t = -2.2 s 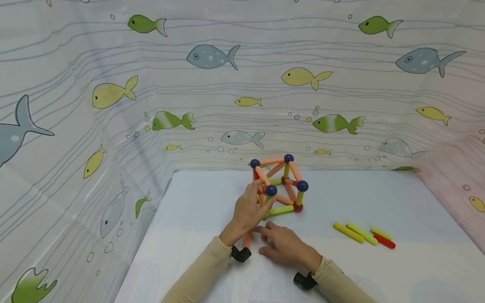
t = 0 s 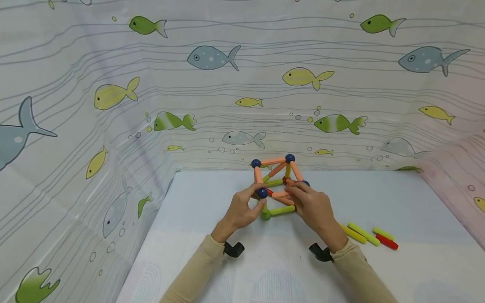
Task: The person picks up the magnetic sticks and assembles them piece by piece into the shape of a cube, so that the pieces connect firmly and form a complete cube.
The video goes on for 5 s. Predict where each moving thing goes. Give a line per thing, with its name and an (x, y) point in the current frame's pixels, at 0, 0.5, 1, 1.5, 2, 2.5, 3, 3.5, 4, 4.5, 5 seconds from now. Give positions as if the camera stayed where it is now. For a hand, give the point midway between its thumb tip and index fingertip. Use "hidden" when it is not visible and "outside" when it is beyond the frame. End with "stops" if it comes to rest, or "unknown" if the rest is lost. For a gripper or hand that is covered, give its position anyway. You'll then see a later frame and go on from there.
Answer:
short red magnetic stick: (387, 242) (387, 242) (387, 242) (387, 242) (387, 242) (387, 242) (387, 239) (382, 240) (315, 224) (275, 200) (275, 197)
right hand: (283, 195) (279, 190) (296, 181) (295, 184) (328, 210) (367, 233) (381, 240) (378, 237) (311, 225) (271, 200) (271, 195)

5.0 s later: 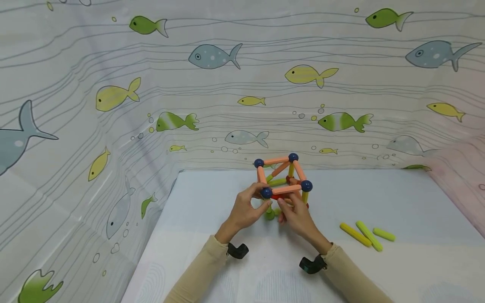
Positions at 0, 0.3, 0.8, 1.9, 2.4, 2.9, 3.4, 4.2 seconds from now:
long yellow magnetic stick: (355, 234) (355, 234) (352, 230) (287, 200) (288, 200) (289, 201) (288, 201) hidden
right hand: (275, 195) (296, 215) (345, 234) (282, 202) (282, 204) (277, 201) (276, 202) (273, 201)

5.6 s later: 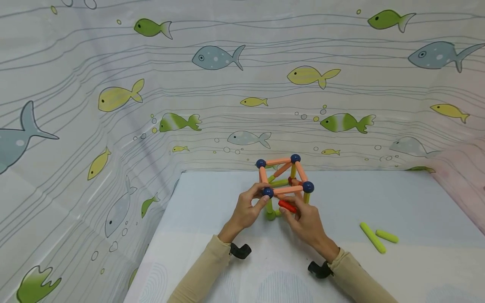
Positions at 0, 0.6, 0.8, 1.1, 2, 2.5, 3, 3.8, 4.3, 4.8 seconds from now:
short red magnetic stick: (288, 206) (282, 201) (280, 198) stops
long lime-green magnetic stick: (373, 237) (373, 237) (373, 237) (373, 237) (373, 237) (373, 237) (373, 237) (369, 233) (330, 179) (283, 173)
right hand: (278, 206) (274, 200) (272, 198) (271, 197) (279, 199) (286, 204) (308, 207) (359, 221) (331, 174) (287, 166)

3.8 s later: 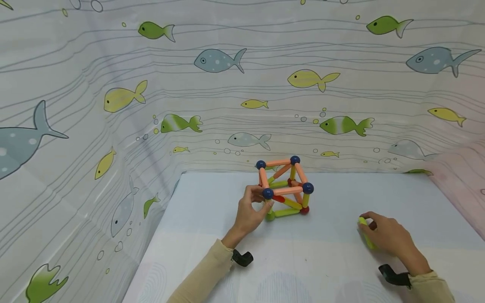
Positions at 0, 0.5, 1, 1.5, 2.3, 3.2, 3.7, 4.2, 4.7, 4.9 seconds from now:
long lime-green magnetic stick: (367, 234) (329, 180) (283, 174) (277, 179) stops
short lime-green magnetic stick: hidden hidden hidden hidden hidden (382, 246) (332, 182) (299, 160) (291, 161) (290, 164)
right hand: (357, 222) (330, 175) (287, 167) (279, 173) (324, 170) (370, 235) (330, 179) (297, 159) (289, 160) (289, 163)

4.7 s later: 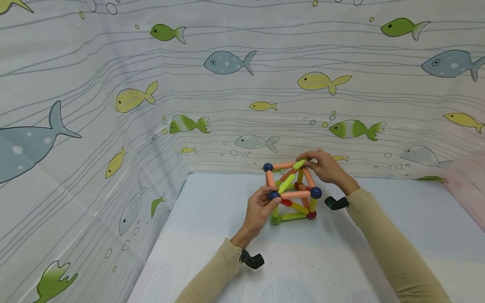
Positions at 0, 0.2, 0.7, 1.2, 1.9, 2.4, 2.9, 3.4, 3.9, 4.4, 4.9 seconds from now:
short lime-green magnetic stick: (299, 164) (298, 167) (298, 169) (299, 169) (299, 168) (300, 154) (298, 163) (297, 166) (296, 170) stops

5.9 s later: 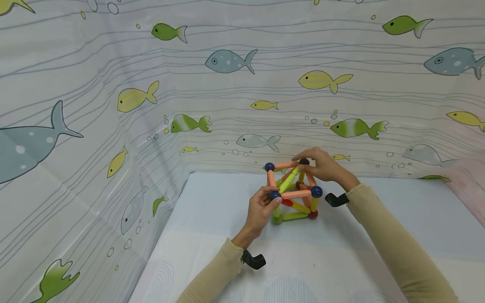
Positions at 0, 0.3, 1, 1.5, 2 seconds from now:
right hand: (293, 164) (308, 160) (307, 172) (300, 168) (305, 167)

